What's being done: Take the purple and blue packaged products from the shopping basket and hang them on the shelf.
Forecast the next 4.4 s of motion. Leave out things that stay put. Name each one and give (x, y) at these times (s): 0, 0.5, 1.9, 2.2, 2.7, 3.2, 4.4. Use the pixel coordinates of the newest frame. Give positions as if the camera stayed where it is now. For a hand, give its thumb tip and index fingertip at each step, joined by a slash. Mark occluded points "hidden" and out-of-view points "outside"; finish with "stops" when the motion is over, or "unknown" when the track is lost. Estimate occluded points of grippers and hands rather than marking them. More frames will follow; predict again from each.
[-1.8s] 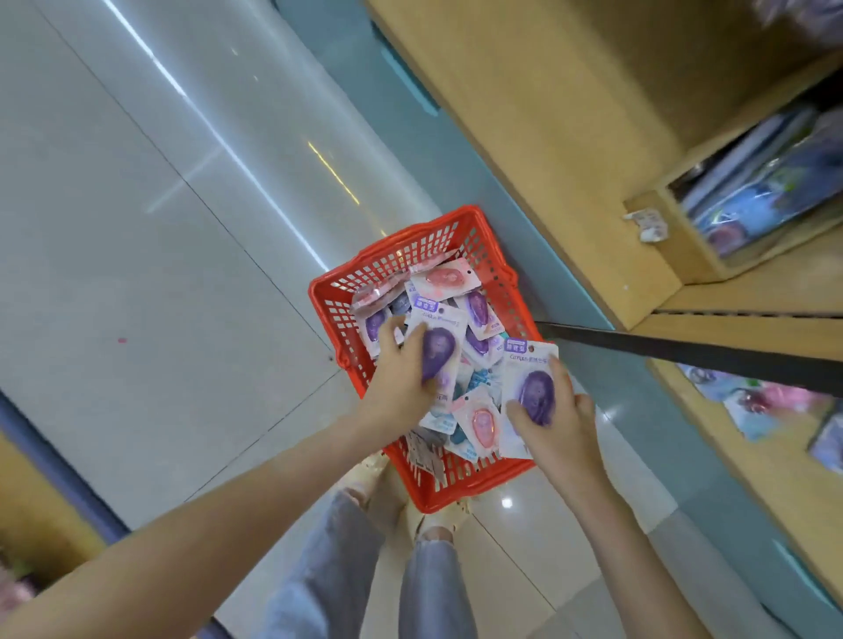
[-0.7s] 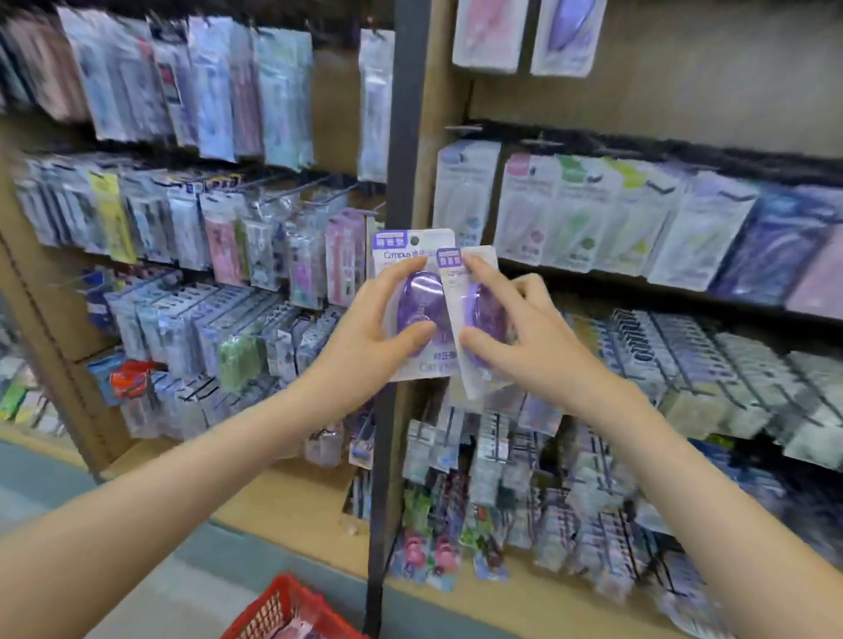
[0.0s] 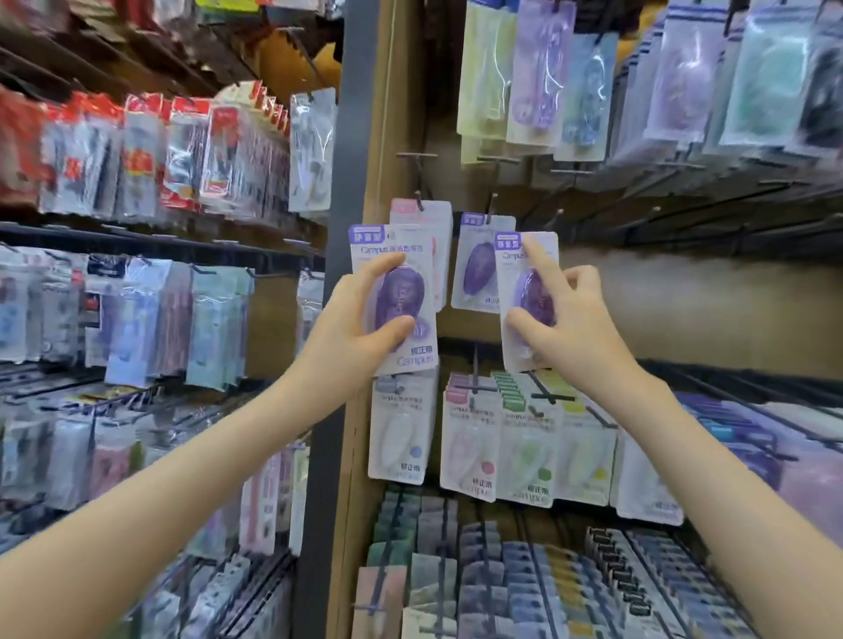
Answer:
purple correction tape pack: (396, 299) (410, 255) (433, 268) (463, 259) (480, 249) (468, 255) (477, 251)
purple correction tape pack: (529, 300) (497, 239) (487, 262) hidden hidden hidden (447, 260)
left hand: (413, 318)/(410, 253) (423, 281)/(418, 220) (449, 296)/(427, 212) (479, 283)/(466, 204) (391, 256)/(381, 218) (384, 249)/(383, 227) (381, 248)/(385, 236)
right hand: (510, 301)/(525, 226) (479, 242)/(496, 175) (470, 243)/(458, 234) (468, 256)/(462, 239) (487, 234)/(518, 191) (479, 231)/(495, 178) (500, 230)/(515, 183)

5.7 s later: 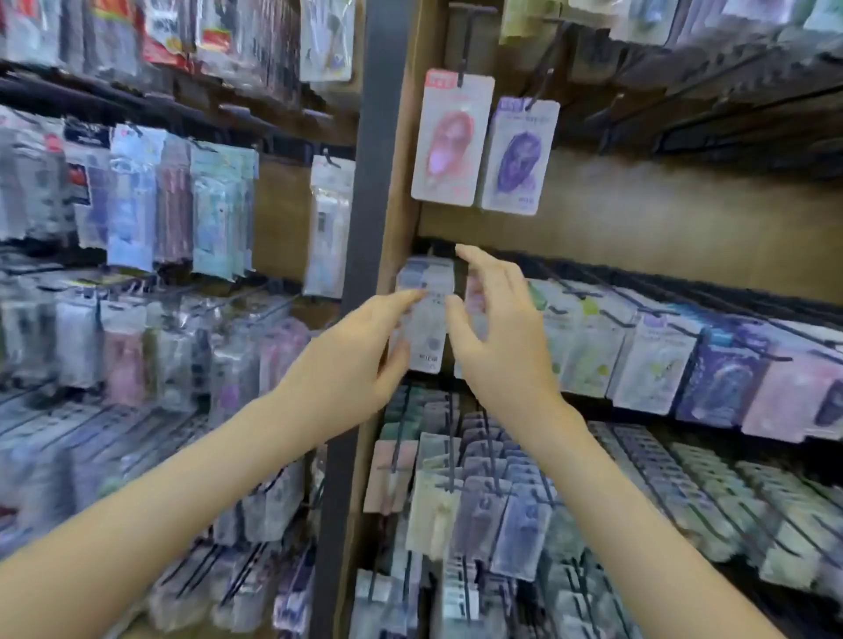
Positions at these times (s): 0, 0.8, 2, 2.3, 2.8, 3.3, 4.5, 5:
purple correction tape pack: hidden outside outside outside outside outside (491, 361) (501, 128)
purple correction tape pack: hidden outside outside outside outside outside (556, 349) (608, 146)
left hand: (408, 342)/(423, 294) outside outside outside outside outside (513, 418)/(486, 292) (501, 191)/(516, 64)
right hand: (447, 298)/(452, 247) outside outside outside outside outside (540, 373)/(575, 280) (593, 142)/(615, 64)

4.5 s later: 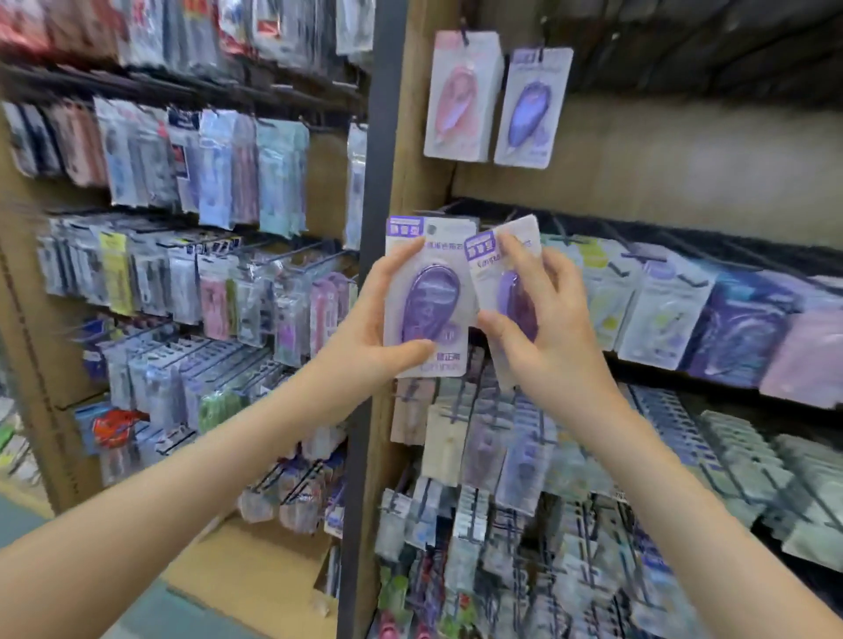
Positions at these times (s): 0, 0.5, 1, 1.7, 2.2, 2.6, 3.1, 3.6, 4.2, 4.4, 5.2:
purple correction tape pack: (429, 298) (452, 113) (428, 72) (443, 79) (532, 96) (527, 101) (526, 121) (530, 113) stops
purple correction tape pack: (511, 298) (577, 113) (541, 87) (528, 115) hidden hidden hidden hidden hidden hidden hidden
left hand: (443, 341)/(428, 244) (460, 162)/(459, 53) (440, 113)/(439, 24) (459, 119)/(454, 31) (522, 110)/(514, 16) (480, 121)/(483, 52) (467, 129)/(476, 65) (415, 296)/(418, 247) outside outside outside
right hand: (478, 312)/(499, 232) (551, 112)/(569, 37) (516, 78)/(539, 3) (498, 109)/(549, 40) (544, 56)/(549, 40) (535, 50)/(544, 41) (530, 88)/(544, 97) (444, 244)/(461, 213) outside outside outside

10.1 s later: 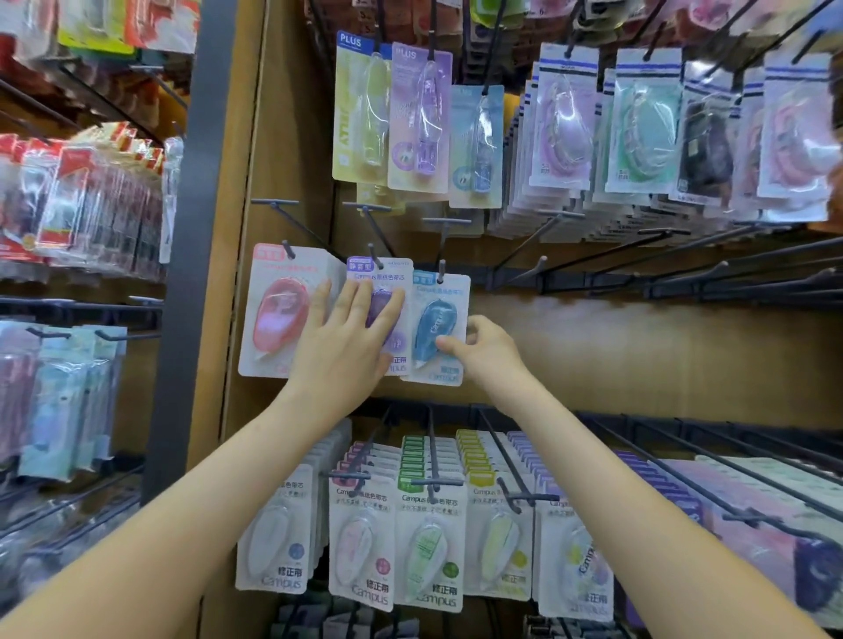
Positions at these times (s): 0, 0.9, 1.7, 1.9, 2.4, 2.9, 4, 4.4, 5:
left hand: (378, 356)/(382, 291) (365, 361)/(374, 300) (372, 369)/(381, 305) (378, 385)/(373, 322) outside unknown
right hand: (436, 334)/(452, 321) (411, 334)/(451, 265) (408, 338)/(458, 272) (418, 353)/(463, 277) outside unknown

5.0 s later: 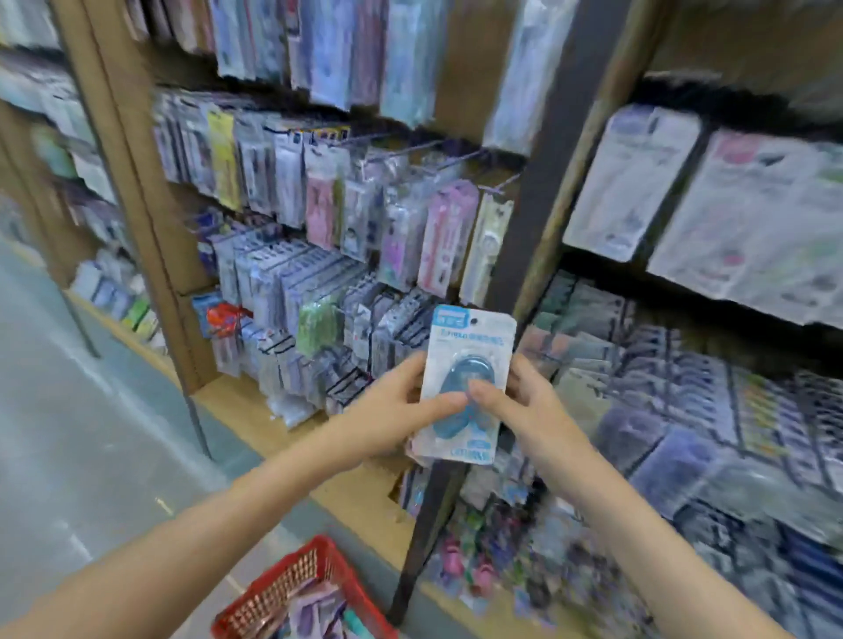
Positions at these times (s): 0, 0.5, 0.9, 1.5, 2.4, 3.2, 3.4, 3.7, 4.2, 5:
stack of blue correction tape packs: (464, 386) outside outside outside outside outside outside outside outside outside
left hand: (477, 398)/(464, 366) outside outside outside outside outside outside outside outside outside
right hand: (458, 385)/(469, 366) outside outside outside outside outside outside outside outside outside

